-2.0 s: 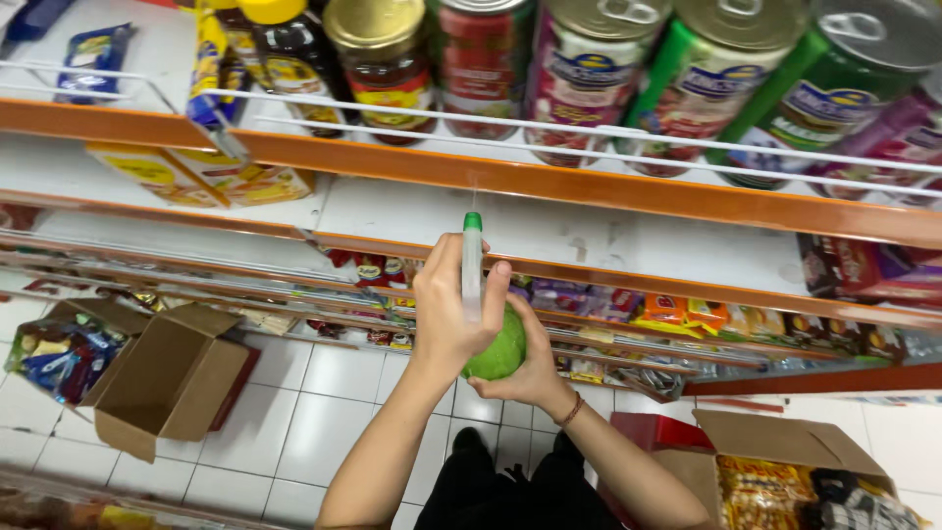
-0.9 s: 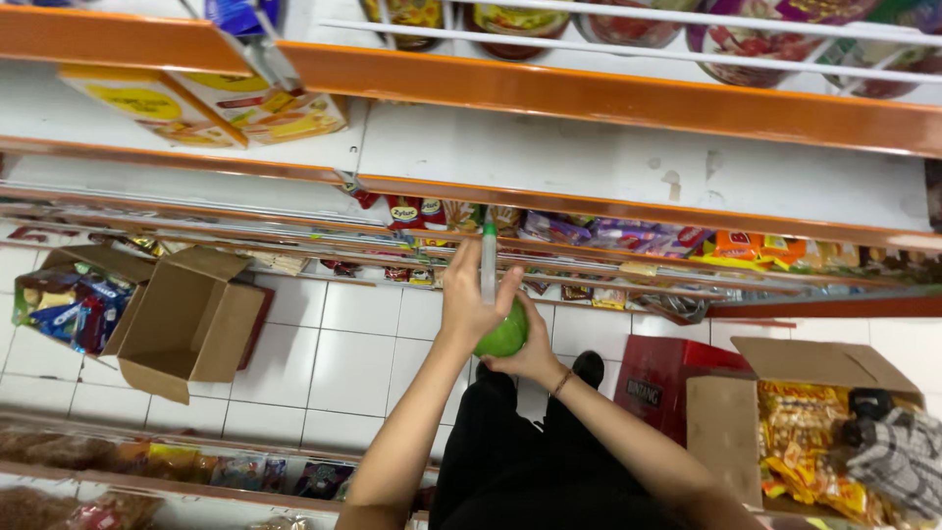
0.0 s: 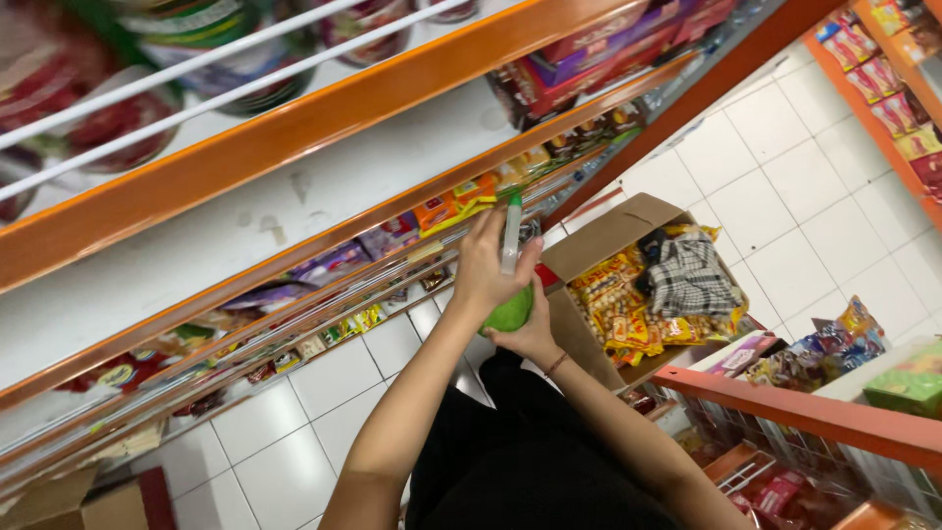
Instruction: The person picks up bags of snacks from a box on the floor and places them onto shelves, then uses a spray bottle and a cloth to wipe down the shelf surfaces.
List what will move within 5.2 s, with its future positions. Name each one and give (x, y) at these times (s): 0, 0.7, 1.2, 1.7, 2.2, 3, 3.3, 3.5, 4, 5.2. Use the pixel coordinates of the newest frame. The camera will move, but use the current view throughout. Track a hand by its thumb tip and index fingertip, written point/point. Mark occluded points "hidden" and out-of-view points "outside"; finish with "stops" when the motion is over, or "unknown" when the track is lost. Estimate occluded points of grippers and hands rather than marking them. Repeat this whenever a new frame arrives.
green spray bottle: (509, 299) (632, 241) (690, 249) (703, 247) (725, 263) stops
olive green cleaning cloth: hidden hidden hidden (733, 304) (722, 305) (782, 311) (779, 297) (801, 273) (780, 261) (63, 276)
black and white checkered cloth: (692, 277) (692, 277) (713, 266) (672, 297) (659, 339) (659, 339) (659, 339) (659, 339) (659, 339) hidden
left hand: (537, 242)/(514, 223) (702, 191)/(682, 155) (695, 252)/(696, 246) (703, 252)/(705, 248) (724, 270)/(734, 262) (656, 322)/(684, 307) (728, 311)/(733, 266) (764, 309)/(777, 258) (778, 278)/(780, 226) (178, 336)/outside
right hand: (487, 331)/(516, 266) (603, 267)/(656, 219) (663, 297)/(711, 271) (655, 333)/(677, 315) (710, 304)/(729, 308) (806, 328)/(805, 334) (799, 308)/(807, 308) (807, 305)/(829, 280) (788, 259)/(784, 253) (416, 293)/(289, 98)

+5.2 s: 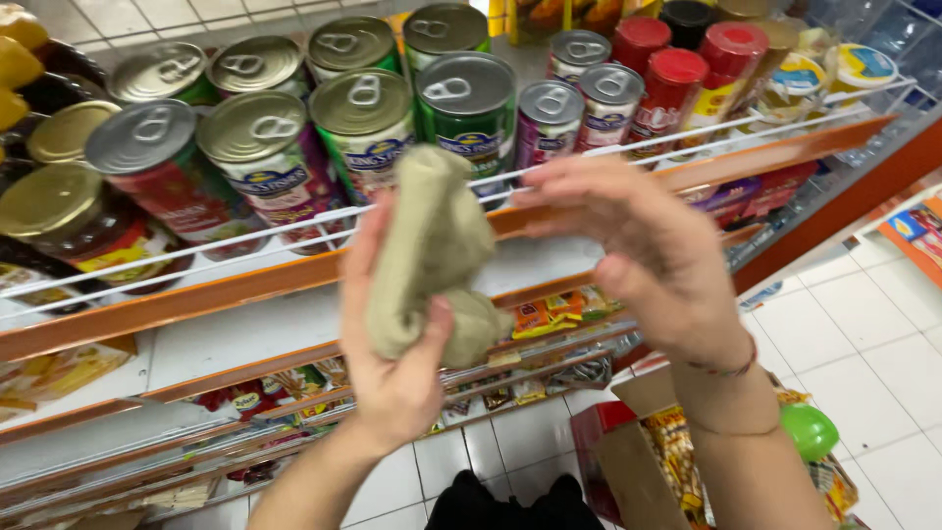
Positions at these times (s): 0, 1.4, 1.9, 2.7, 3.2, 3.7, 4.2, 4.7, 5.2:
olive green cleaning cloth: (431, 258) outside outside outside outside outside outside outside outside
left hand: (446, 305)/(367, 209) outside outside outside outside outside outside outside outside
right hand: (610, 266)/(563, 199) outside outside outside outside outside outside outside outside

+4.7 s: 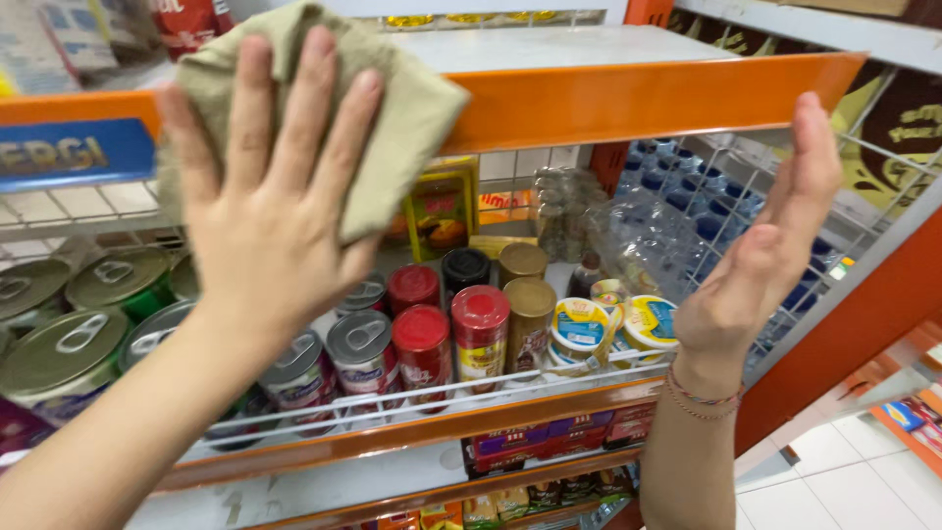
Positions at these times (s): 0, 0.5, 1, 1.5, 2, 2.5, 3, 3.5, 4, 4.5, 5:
olive green cleaning cloth: (302, 125) (392, 150) outside outside outside outside outside outside outside outside outside
left hand: (394, 195)/(375, 71) (379, 187)/(459, 127) outside outside outside outside outside outside outside outside outside
right hand: (780, 225)/(805, 117) (427, 234)/(484, 105) outside outside outside outside outside outside outside outside outside

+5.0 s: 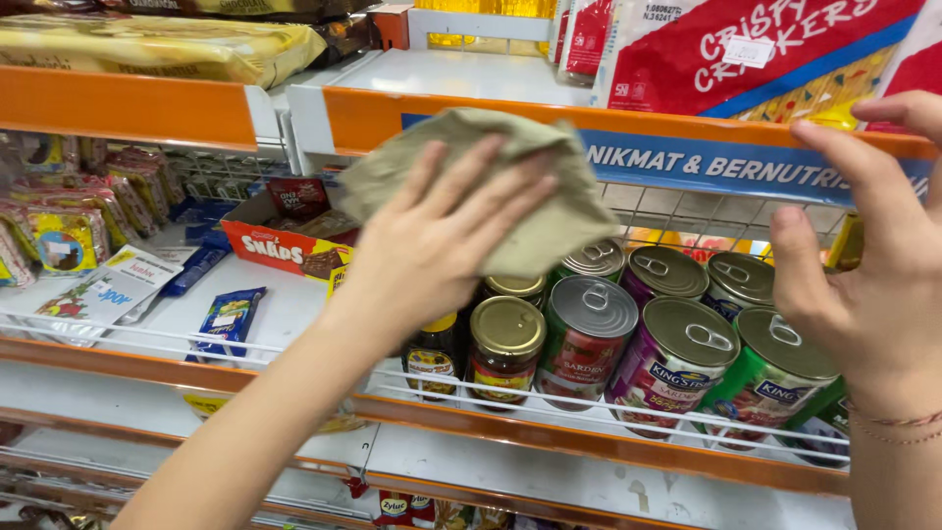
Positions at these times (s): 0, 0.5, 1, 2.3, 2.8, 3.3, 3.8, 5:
olive green cleaning cloth: (478, 191) (375, 118) (445, 125) (345, 405) (398, 399) (562, 452) (611, 436) (698, 476)
left hand: (470, 228)/(547, 171) (389, 184)/(394, 79) (407, 175)/(458, 82) (430, 425)/(358, 407) (450, 424)/(414, 385) (545, 476)/(563, 437) (630, 460)/(651, 430) (688, 506)/(689, 456)
right hand: (797, 209)/(818, 158) (692, 233)/(712, 139) (665, 238)/(705, 135) (599, 484)/(613, 424) (599, 483)/(614, 426) outside/(668, 473) outside/(811, 519) outside

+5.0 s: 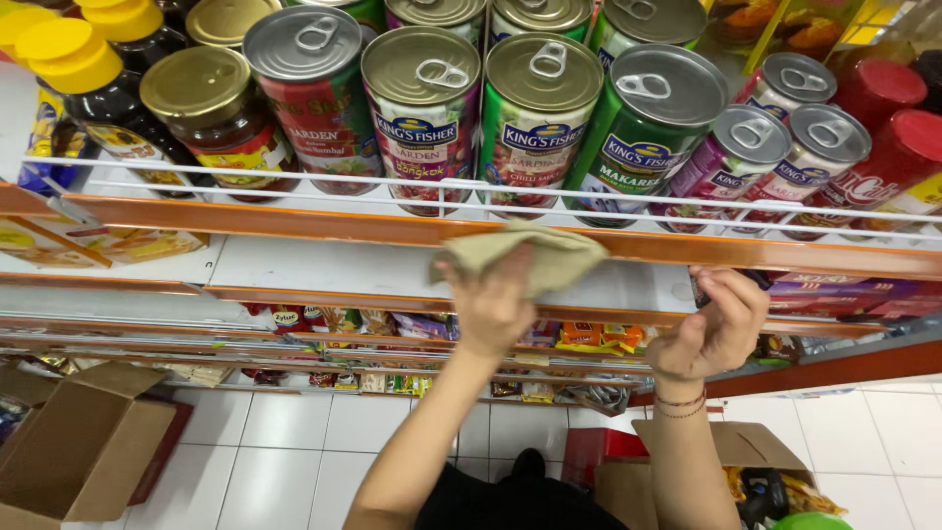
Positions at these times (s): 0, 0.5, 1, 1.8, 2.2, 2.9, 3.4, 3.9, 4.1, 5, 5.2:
olive green cleaning cloth: (523, 259) (662, 274) (550, 251) (840, 276) (812, 279) (923, 292) (758, 267) (890, 294) outside outside (831, 278)
left hand: (514, 287)/(512, 240) (644, 289)/(688, 264) (584, 294)/(570, 246) (803, 298)/(865, 271) (786, 306)/(854, 272) (884, 313)/outside (757, 309)/(780, 249) (884, 323)/(927, 268) outside (914, 348)/outside (833, 301)/(914, 270)
right hand: (703, 312)/(708, 276) (789, 327)/(802, 295) (871, 338)/(881, 309) outside outside outside (927, 302)/outside outside outside outside outside

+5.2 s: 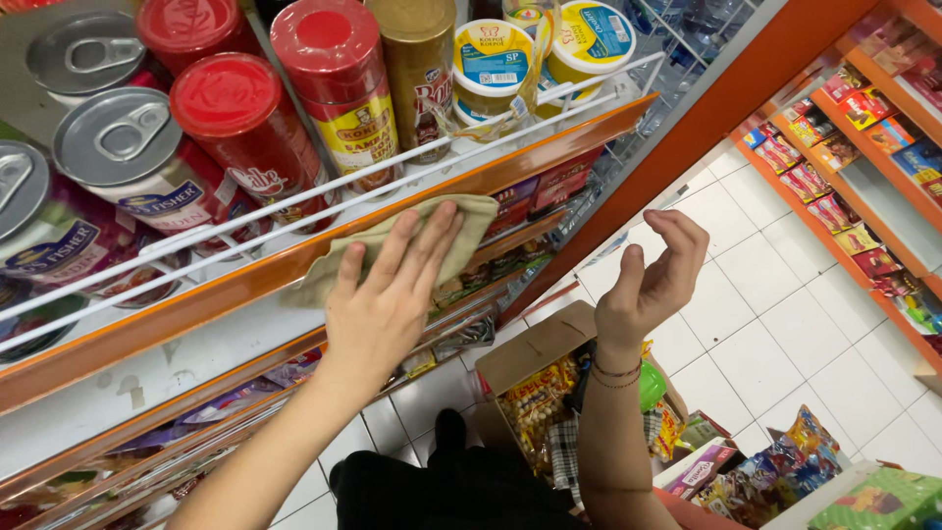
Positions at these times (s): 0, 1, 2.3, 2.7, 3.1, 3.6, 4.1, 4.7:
olive green cleaning cloth: (395, 247) (126, 350) outside outside outside (8, 480) outside outside
left hand: (422, 264)/(456, 205) (224, 332)/(138, 302) outside outside outside (57, 462)/outside outside outside
right hand: (634, 245)/(647, 220) (526, 256)/(530, 228) (14, 459)/(1, 437) outside outside (108, 473)/(43, 445) (115, 465)/(57, 438) (87, 480)/(39, 455)

